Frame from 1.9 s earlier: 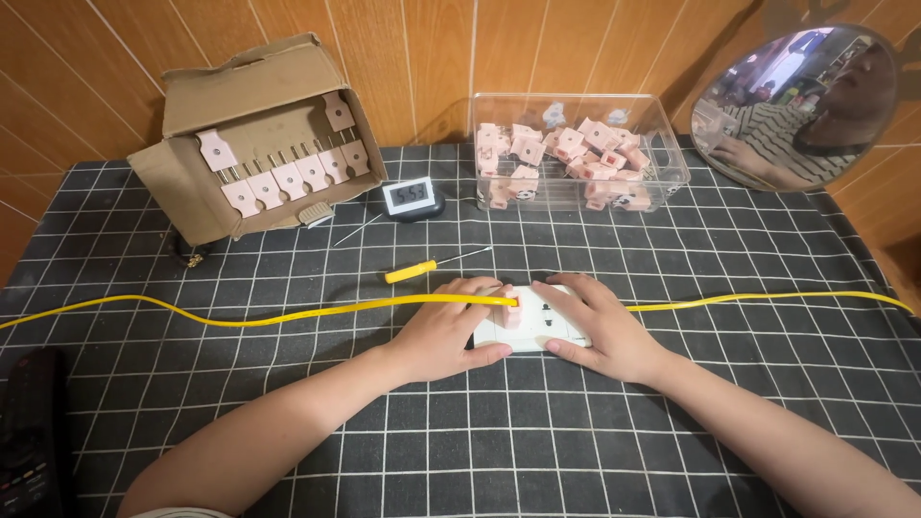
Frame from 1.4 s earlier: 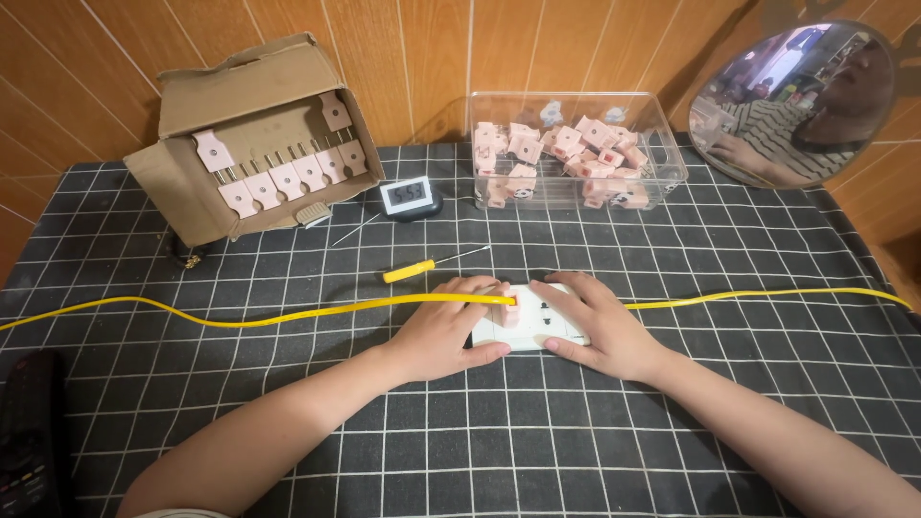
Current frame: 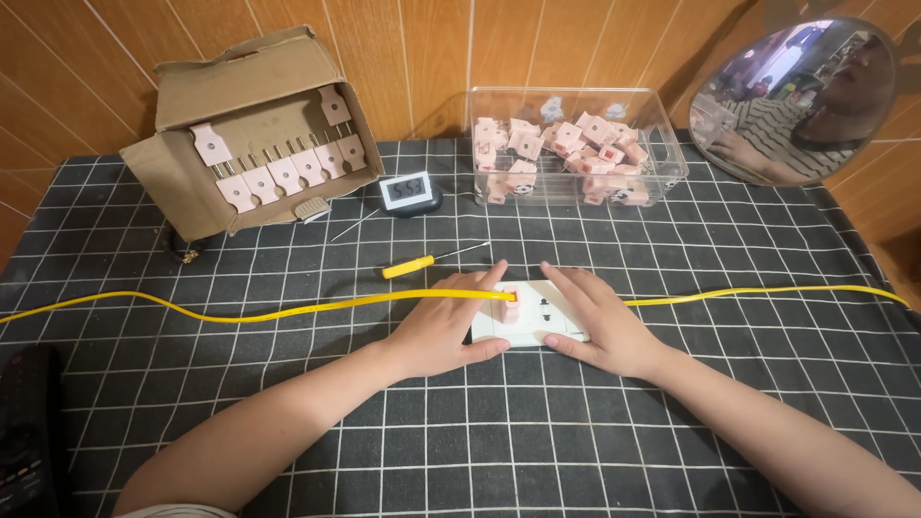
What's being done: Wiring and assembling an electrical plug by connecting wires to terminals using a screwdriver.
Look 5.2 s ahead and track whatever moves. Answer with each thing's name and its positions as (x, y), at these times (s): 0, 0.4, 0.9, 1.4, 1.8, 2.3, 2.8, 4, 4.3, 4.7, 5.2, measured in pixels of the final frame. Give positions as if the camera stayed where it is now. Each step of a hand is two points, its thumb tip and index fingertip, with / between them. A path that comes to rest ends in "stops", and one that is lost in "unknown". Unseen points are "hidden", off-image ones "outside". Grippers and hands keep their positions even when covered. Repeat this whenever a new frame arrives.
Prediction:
left hand: (505, 344)/(507, 276) (502, 344)/(507, 268) (507, 345)/(511, 276) (503, 344)/(508, 276) (505, 344)/(506, 283) (506, 344)/(508, 282) (506, 344)/(508, 284) (505, 344)/(509, 277) (508, 346)/(511, 282) (501, 344)/(506, 276) (517, 305)/(517, 291)

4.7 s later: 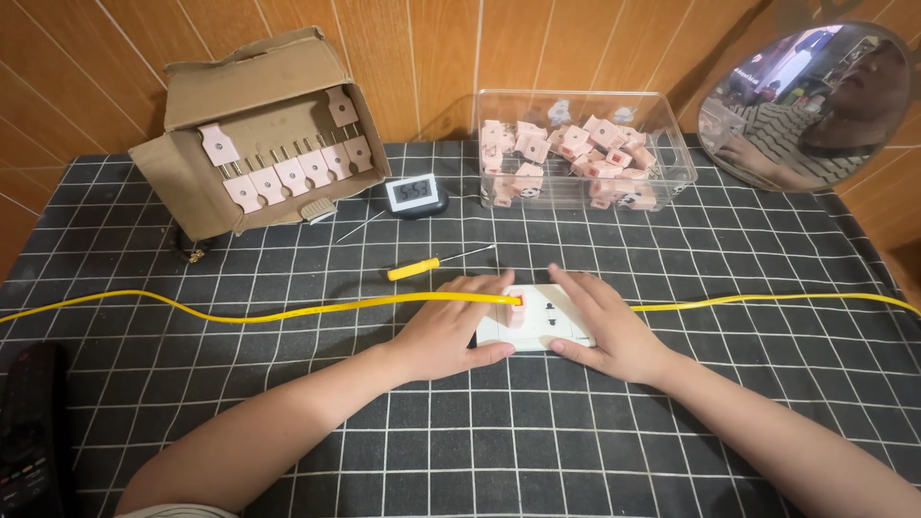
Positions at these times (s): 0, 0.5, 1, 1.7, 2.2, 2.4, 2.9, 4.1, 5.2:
pink plug with yellow cord: (515, 308) (516, 301) (563, 301) (556, 305) stops
left hand: (507, 348)/(512, 279) (524, 309)/(523, 295) (569, 313)/(561, 296) (514, 347)/(518, 281) (512, 348)/(519, 277) (514, 349)/(522, 280) (513, 349)/(520, 281) (515, 350)/(522, 272) (515, 348)/(521, 270)

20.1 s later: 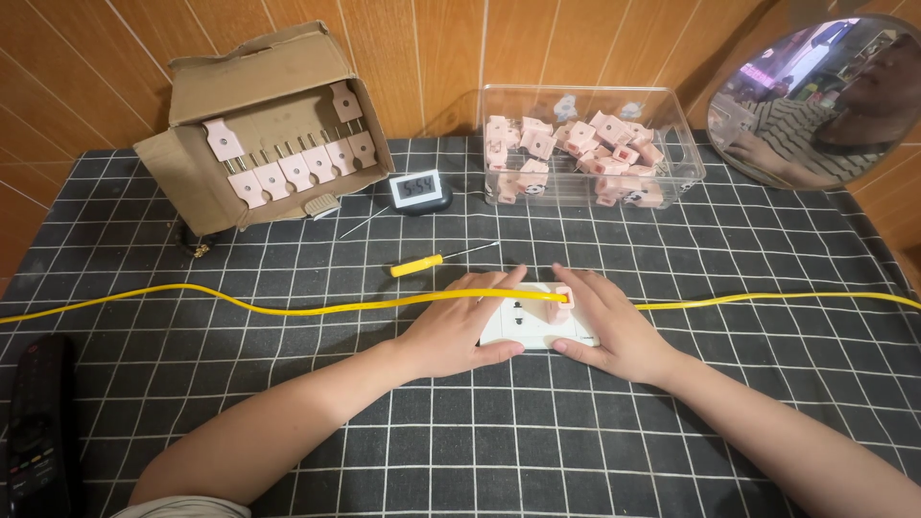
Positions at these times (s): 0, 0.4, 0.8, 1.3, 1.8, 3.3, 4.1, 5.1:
pink plug with yellow cord: (561, 304) (561, 304) (561, 304) (563, 333) (548, 357) (551, 285) (557, 274) (554, 271)
white power strip: (540, 315) (540, 315) (540, 315) (544, 324) (544, 332) (765, 291) stops
yellow-handled screwdriver: (436, 260) (436, 260) (436, 260) (436, 260) (436, 260) (436, 260) (475, 282) (481, 280)
left hand: (519, 348)/(530, 272) (518, 349)/(529, 272) (519, 349)/(528, 282) (523, 384)/(550, 345) (519, 403)/(555, 382) (520, 400)/(527, 354) (485, 290)/(499, 270) (482, 285)/(490, 267)
right hand: (554, 347)/(554, 271) (554, 346)/(558, 265) (552, 344)/(549, 277) (550, 370)/(555, 286) (545, 375)/(552, 303) (559, 278)/(541, 265) (570, 270)/(547, 243) (557, 276)/(553, 244)

